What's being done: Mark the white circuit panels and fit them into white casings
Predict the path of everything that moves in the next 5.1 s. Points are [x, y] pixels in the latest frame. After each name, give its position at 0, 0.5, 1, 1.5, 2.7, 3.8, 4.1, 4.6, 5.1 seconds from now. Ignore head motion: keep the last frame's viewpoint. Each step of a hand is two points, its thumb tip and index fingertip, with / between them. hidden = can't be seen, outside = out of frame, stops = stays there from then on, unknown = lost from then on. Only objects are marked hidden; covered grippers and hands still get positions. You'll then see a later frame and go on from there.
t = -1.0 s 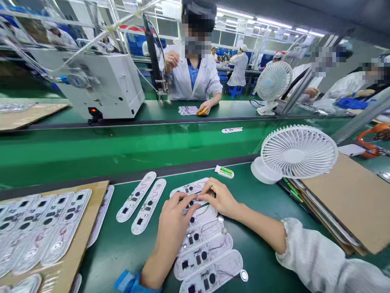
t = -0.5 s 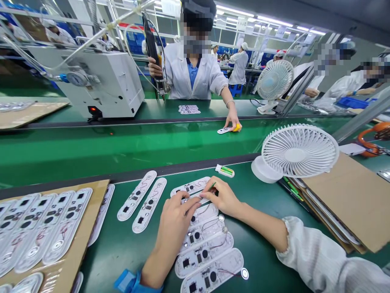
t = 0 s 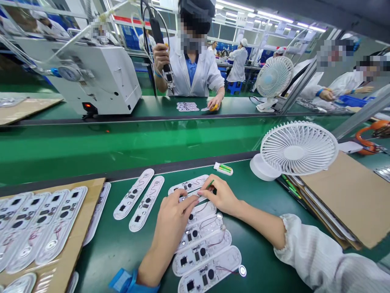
thin green marker pen: [210, 186] [209, 185] [208, 186] [207, 187] [208, 184] [210, 187] [225, 178] [208, 203] [210, 208]
left hand: [194, 199]/[196, 200] [195, 199]/[196, 200] [193, 199]/[196, 200] [193, 199]/[196, 200] [192, 200]/[195, 200] [189, 201]/[194, 199] [186, 203]/[196, 197] [192, 218]/[197, 213] [192, 217]/[198, 215]
right hand: [199, 191]/[204, 194] [200, 189]/[203, 194] [199, 190]/[202, 194] [198, 190]/[201, 195] [199, 190]/[204, 194] [197, 187]/[201, 191] [214, 181]/[213, 181] [202, 212]/[202, 208] [205, 211]/[207, 215]

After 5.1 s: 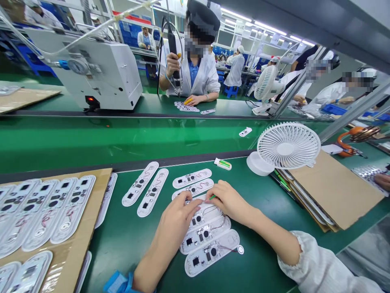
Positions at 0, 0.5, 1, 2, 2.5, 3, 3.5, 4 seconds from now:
thin green marker pen: [211, 197] [213, 197] [211, 197] [217, 187] [216, 187] [222, 177] [218, 182] [218, 184]
left hand: [196, 203]/[200, 203] [192, 205]/[201, 205] [184, 208]/[200, 203] [206, 198]/[206, 196] [205, 197]/[206, 200] stops
right hand: [207, 200]/[208, 203] [206, 202]/[208, 202] [205, 202]/[207, 202] [211, 191]/[213, 194] [211, 195]/[217, 198] [220, 174]/[215, 186] [210, 188]/[213, 192] [209, 191]/[214, 191]

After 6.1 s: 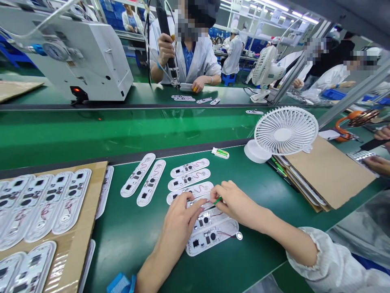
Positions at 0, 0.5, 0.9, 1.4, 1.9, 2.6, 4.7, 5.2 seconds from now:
thin green marker pen: [218, 201] [219, 199] [211, 196] [213, 195] [213, 196] [211, 195] hidden hidden
white oval casing with circuit panel: hidden [204, 115] [204, 115] [204, 115] [204, 115] [204, 115] hidden [129, 122]
white oval casing with circuit panel: hidden [219, 121] [219, 121] [219, 121] [219, 121] [219, 121] hidden [117, 118]
left hand: [198, 206]/[205, 199] [196, 207]/[205, 204] [190, 209]/[205, 203] stops
right hand: [218, 200]/[215, 203] [213, 202]/[213, 203] [211, 199]/[212, 201] [210, 200]/[212, 200] [209, 201]/[212, 202] [211, 199]/[211, 201] unknown

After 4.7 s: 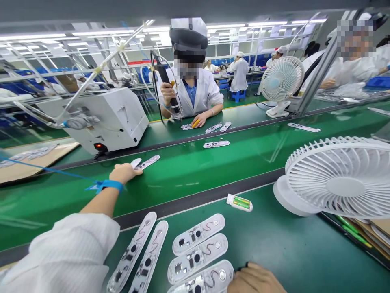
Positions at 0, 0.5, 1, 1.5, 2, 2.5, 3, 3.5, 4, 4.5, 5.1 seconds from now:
thin green marker pen: hidden hidden outside outside outside outside outside [254, 282] [256, 271] [252, 273] [251, 270]
white oval casing with circuit panel: hidden [140, 169] [135, 189] outside outside outside outside stops
white oval casing with circuit panel: hidden [127, 169] [124, 190] outside outside outside outside stops

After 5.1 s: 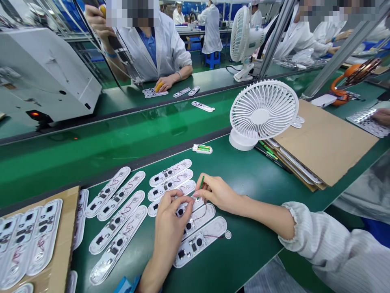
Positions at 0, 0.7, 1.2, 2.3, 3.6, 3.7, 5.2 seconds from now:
thin green marker pen: [202, 182] [201, 184] [201, 183] [206, 179] [211, 214] [211, 213] [217, 209]
left hand: [191, 200]/[193, 202] [190, 200]/[193, 204] [186, 213]/[191, 200] [193, 244]/[193, 223] [191, 244]/[197, 225] [191, 244]/[198, 225] [199, 215]/[205, 215]
right hand: [193, 193]/[199, 192] [192, 194]/[198, 194] [190, 193]/[197, 194] [209, 177]/[200, 182] [206, 217]/[205, 221] [205, 217]/[205, 220] [208, 209]/[203, 214]

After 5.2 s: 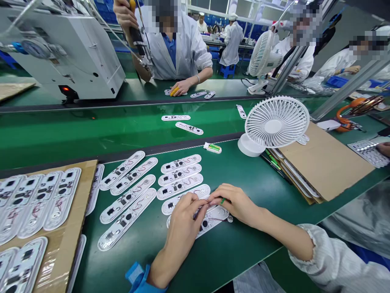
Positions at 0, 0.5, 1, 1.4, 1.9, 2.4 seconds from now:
thin green marker pen: [222, 201] [215, 192] [222, 173] [217, 186] [218, 186] [217, 189]
right hand: [214, 200]/[208, 204] [205, 198]/[216, 203] [218, 176]/[215, 188] [210, 192]/[215, 198] [209, 194]/[213, 195] [209, 195]/[212, 199]

